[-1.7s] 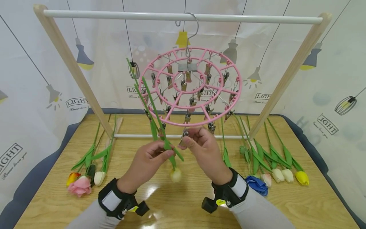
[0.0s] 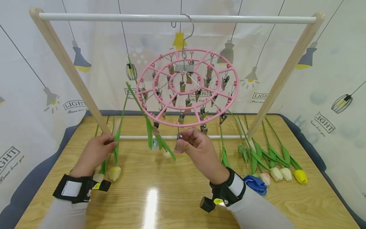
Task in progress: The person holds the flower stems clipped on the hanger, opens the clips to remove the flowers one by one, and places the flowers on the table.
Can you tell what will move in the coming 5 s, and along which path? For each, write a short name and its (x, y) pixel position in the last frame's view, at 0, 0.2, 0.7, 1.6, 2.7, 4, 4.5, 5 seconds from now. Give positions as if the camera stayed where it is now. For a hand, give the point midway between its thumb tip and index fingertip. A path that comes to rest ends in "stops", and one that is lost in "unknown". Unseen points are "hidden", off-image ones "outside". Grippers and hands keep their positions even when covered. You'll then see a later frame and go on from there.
pale yellow tulip: (117, 139) (115, 142) (113, 149) (115, 154) stops
white tulip: (156, 130) (156, 130) (156, 130) (156, 130) (155, 131) (157, 137) (164, 140) (172, 139)
left hand: (121, 139) (118, 143) (118, 147) (120, 144) (163, 134) (167, 143) (173, 149) (179, 152)

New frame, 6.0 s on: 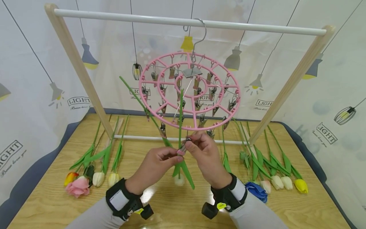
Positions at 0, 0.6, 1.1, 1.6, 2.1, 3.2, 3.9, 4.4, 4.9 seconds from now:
white tulip: (180, 141) (172, 136) (164, 132) (136, 120) (119, 117) (131, 145) (133, 147) (136, 143) (136, 143)
left hand: (183, 154) (176, 150) (166, 143) (143, 129) (125, 123) (133, 144) (134, 145) (150, 136) (166, 139)

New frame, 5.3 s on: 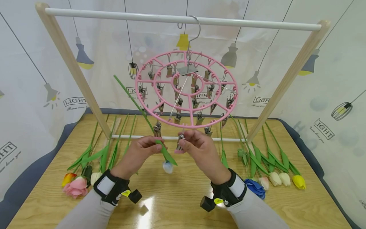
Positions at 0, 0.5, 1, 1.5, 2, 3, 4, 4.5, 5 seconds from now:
light blue tulip: (150, 126) (152, 125) (161, 127) (173, 129) (179, 129) (174, 132) (131, 119) (82, 108) (77, 117)
left hand: (164, 143) (166, 146) (174, 150) (181, 153) (185, 153) (180, 155) (148, 141) (103, 127) (85, 130)
right hand: (181, 139) (185, 136) (180, 143) (181, 139) (187, 138) (190, 135) (187, 135) stops

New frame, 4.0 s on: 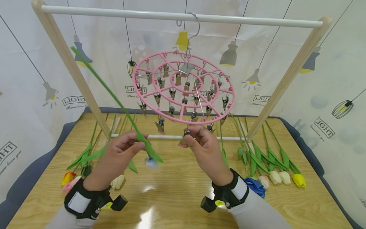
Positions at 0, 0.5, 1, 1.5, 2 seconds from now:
light blue tulip: (129, 118) (80, 107) (75, 116) (74, 148) (74, 151)
left hand: (147, 141) (102, 126) (84, 129) (78, 150) (75, 156)

